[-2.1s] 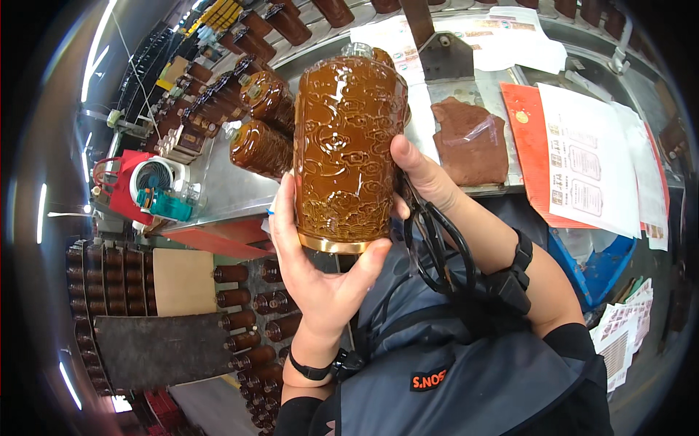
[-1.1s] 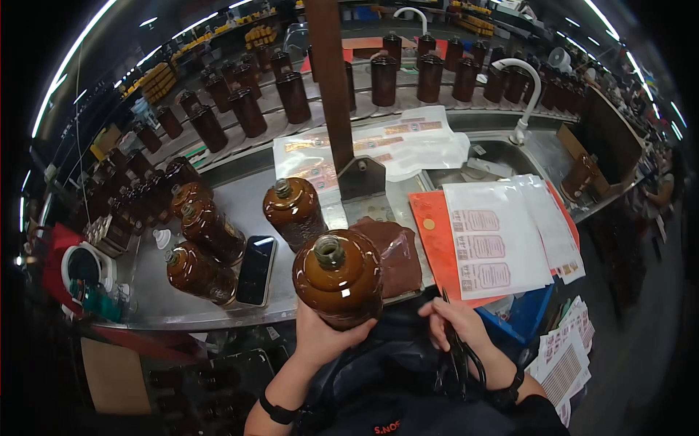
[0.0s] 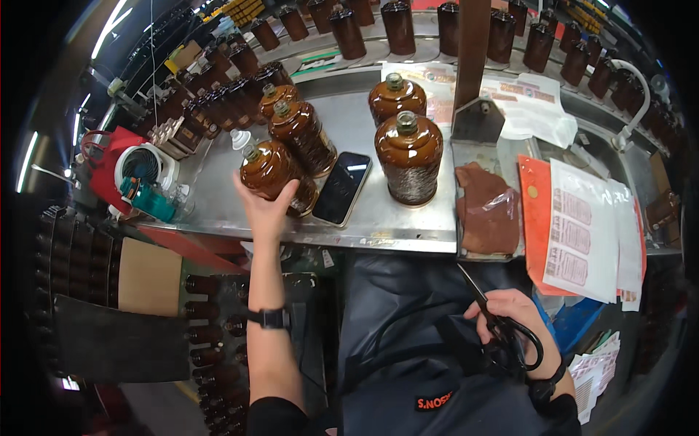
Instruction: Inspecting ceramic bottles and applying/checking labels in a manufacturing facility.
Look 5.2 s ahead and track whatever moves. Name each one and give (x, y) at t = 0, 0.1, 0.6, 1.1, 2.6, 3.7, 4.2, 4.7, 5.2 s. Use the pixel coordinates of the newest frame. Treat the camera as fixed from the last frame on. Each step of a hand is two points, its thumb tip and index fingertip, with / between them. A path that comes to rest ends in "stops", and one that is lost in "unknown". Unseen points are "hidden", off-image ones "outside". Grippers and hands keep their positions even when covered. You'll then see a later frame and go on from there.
embossed brown bottle with gold base: (277, 177) (279, 177) (254, 224) (322, 241) (546, 236) (454, 214) (442, 210) (448, 212) (452, 217)
black scissors: (497, 325) (482, 325) (451, 291) (452, 283) (509, 305) (507, 276) stops
left hand: (295, 181)/(244, 168) (295, 181)/(257, 165) (216, 227)/(227, 201) (261, 238)/(299, 191) (503, 312)/(485, 217) (434, 290)/(358, 225) (423, 290)/(360, 222) (432, 293)/(364, 224) (433, 292)/(361, 227)
right hand: (491, 302)/(470, 316) (473, 305)/(453, 317) (430, 274)/(418, 293) (420, 267)/(401, 245) (558, 270)/(508, 198) (506, 230)/(476, 203) (498, 237)/(473, 203) (494, 235)/(471, 200) (501, 237)/(472, 208)

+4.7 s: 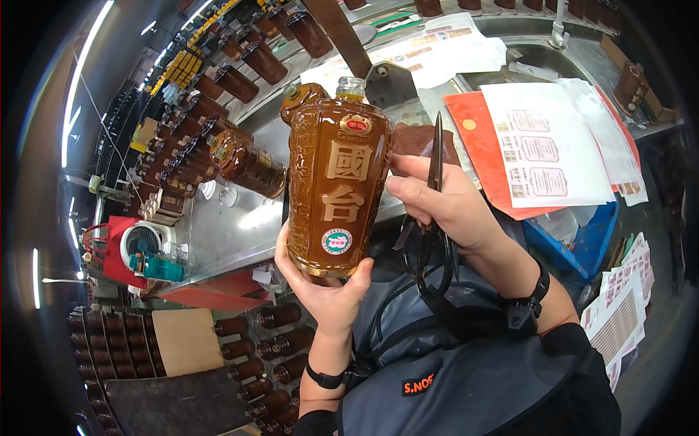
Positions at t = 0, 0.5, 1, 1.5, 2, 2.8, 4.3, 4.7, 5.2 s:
embossed brown bottle with gold base: (336, 183) (342, 186) (373, 205) (381, 223) (388, 200) (383, 205) (414, 228) (364, 222) (360, 227)
black scissors: (433, 216) (432, 218) (440, 231) (444, 257) (443, 246) (444, 252) (460, 275) (440, 241) (444, 254)
left hand: (370, 261)/(290, 222) (374, 259)/(287, 226) (372, 269)/(400, 294) (399, 307)/(385, 300) (367, 262)/(307, 226) (387, 277)/(300, 226) (409, 309)/(339, 229) (367, 302)/(296, 230) (293, 278)/(319, 237)
right hand: (390, 183)/(373, 161) (394, 182)/(376, 168) (438, 195)/(395, 185) (432, 204)/(404, 201) (444, 174)/(409, 186) (468, 183)/(417, 181) (464, 214)/(428, 176) (434, 207)/(411, 187) (429, 239)/(396, 180)

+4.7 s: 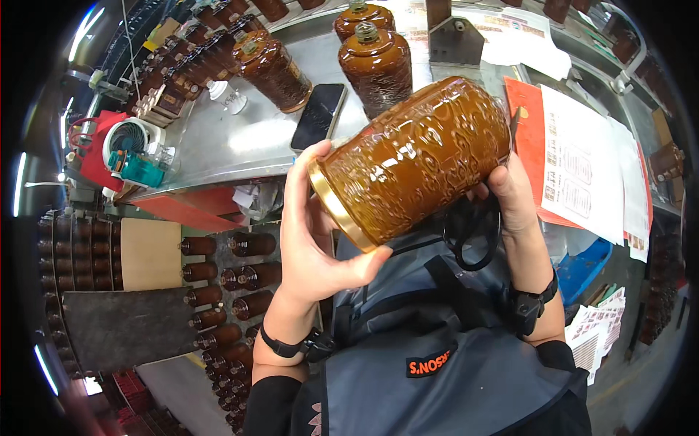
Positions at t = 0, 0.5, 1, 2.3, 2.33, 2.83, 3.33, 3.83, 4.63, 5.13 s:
embossed brown bottle with gold base: (413, 161) (404, 165) (387, 145) (335, 139) (334, 139) (314, 145) (323, 150) (324, 136) (332, 151) (329, 148)
black scissors: (483, 213) (483, 228) (470, 179) (413, 168) (411, 168) (405, 172) (410, 182) (398, 170) (415, 172) (410, 172)
left hand: (390, 255)/(327, 145) (308, 202)/(344, 164) (303, 182)/(347, 160) (252, 193)/(303, 159) (256, 195)/(300, 160) (242, 201)/(297, 164) (242, 200)/(325, 171) (282, 198)/(287, 161) (248, 204)/(306, 171) (269, 209)/(298, 172)
right hand: (502, 173)/(461, 147) (485, 205)/(449, 133) (442, 119)/(431, 126) (382, 101)/(385, 123) (377, 102)/(376, 117) (353, 116)/(372, 135) (360, 116)/(367, 146) (342, 98)/(344, 115) (373, 112)/(385, 142) (362, 111)/(366, 123)

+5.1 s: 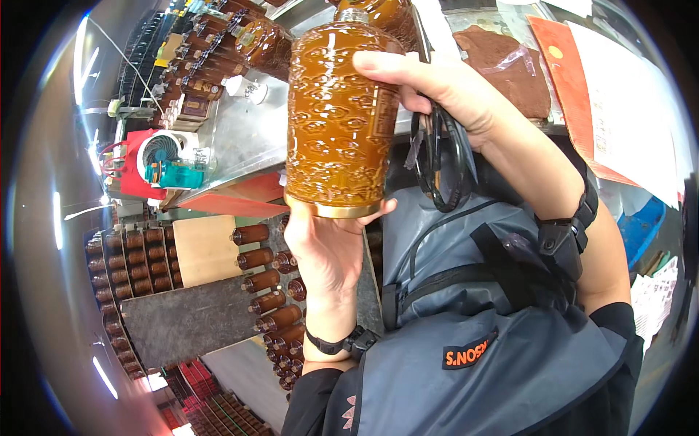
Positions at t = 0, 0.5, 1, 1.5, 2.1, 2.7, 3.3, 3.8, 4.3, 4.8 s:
embossed brown bottle with gold base: (342, 118) (328, 121) (322, 127) (324, 131) (327, 119) (289, 171) (225, 134) stops
embossed brown bottle with gold base: (265, 50) (265, 50) (265, 50) (265, 50) (265, 50) (265, 50) (265, 50) (268, 47) (150, 91) (89, 41)
black scissors: (437, 129) (439, 123) (431, 121) (420, 142) (422, 135) (394, 163) (459, 214) (476, 197) (455, 140) (432, 137)
left hand: (286, 192)/(318, 148) (256, 202)/(312, 147) (258, 198)/(317, 149) (272, 194)/(343, 152) (276, 190)/(341, 150) (297, 211)/(300, 154) (237, 128)/(206, 142) (305, 59)/(265, 66) (213, 128)/(230, 101) (209, 152)/(269, 74)
right hand: (366, 71)/(377, 84) (343, 74)/(379, 87) (338, 84)/(386, 104) (332, 92)/(369, 115) (323, 89)/(342, 99) (334, 167)/(343, 127) (432, 199)/(424, 210) (448, 179)/(441, 206) (408, 125)/(403, 141) (371, 105)/(365, 120)

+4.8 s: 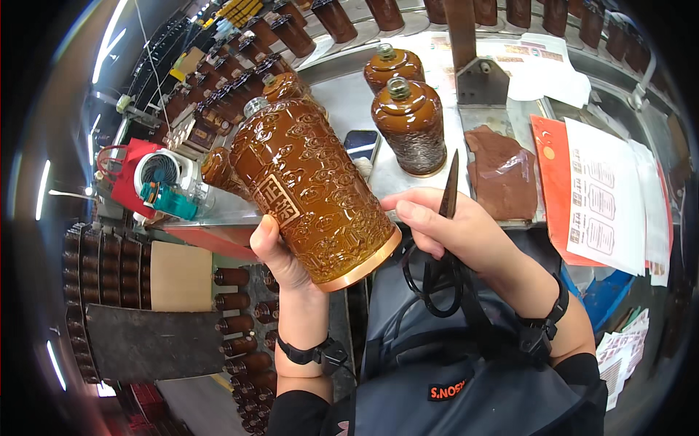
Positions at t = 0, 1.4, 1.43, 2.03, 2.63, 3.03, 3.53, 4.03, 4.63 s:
embossed brown bottle with gold base: (312, 193) (463, 258) (469, 257) (516, 272) (479, 266) (469, 269) (475, 270) (458, 252) (449, 232)
black scissors: (441, 242) (449, 257) (450, 254) (447, 249) (454, 244) (457, 246) (461, 248) (469, 249) (479, 252)
left hand: (250, 222)/(310, 153) (374, 304)/(341, 219) (377, 300)/(337, 219) (341, 280)/(322, 236) (374, 285)/(335, 231) (349, 280)/(332, 237) (363, 273)/(345, 234) (387, 284)/(357, 232) (396, 282)/(378, 238)
right hand: (400, 211)/(385, 215) (415, 211)/(398, 232) (417, 210)/(396, 229) (395, 199)/(395, 209) (399, 220)/(390, 196) unknown

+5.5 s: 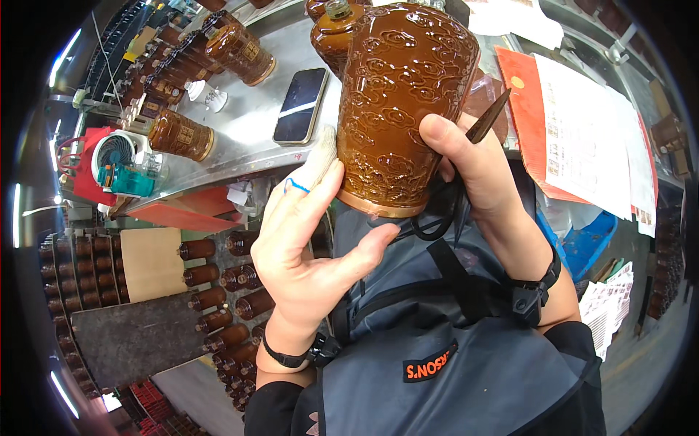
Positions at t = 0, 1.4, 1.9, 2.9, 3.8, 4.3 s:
embossed brown bottle with gold base: (400, 111) (422, 136) (434, 145) (460, 159) stops
black scissors: (457, 174) (494, 150) (508, 145) (538, 162) (537, 166) (536, 160)
left hand: (352, 210)/(348, 163) (370, 254)/(349, 168) (340, 230)/(354, 184) (379, 264)/(373, 215) (385, 262)/(380, 208) (395, 269)/(382, 207)
right hand: (421, 123)/(398, 100) (479, 151)/(421, 141) (489, 159)/(432, 139) (498, 214)/(452, 136) (511, 209)/(451, 141) (541, 193)/(453, 134)

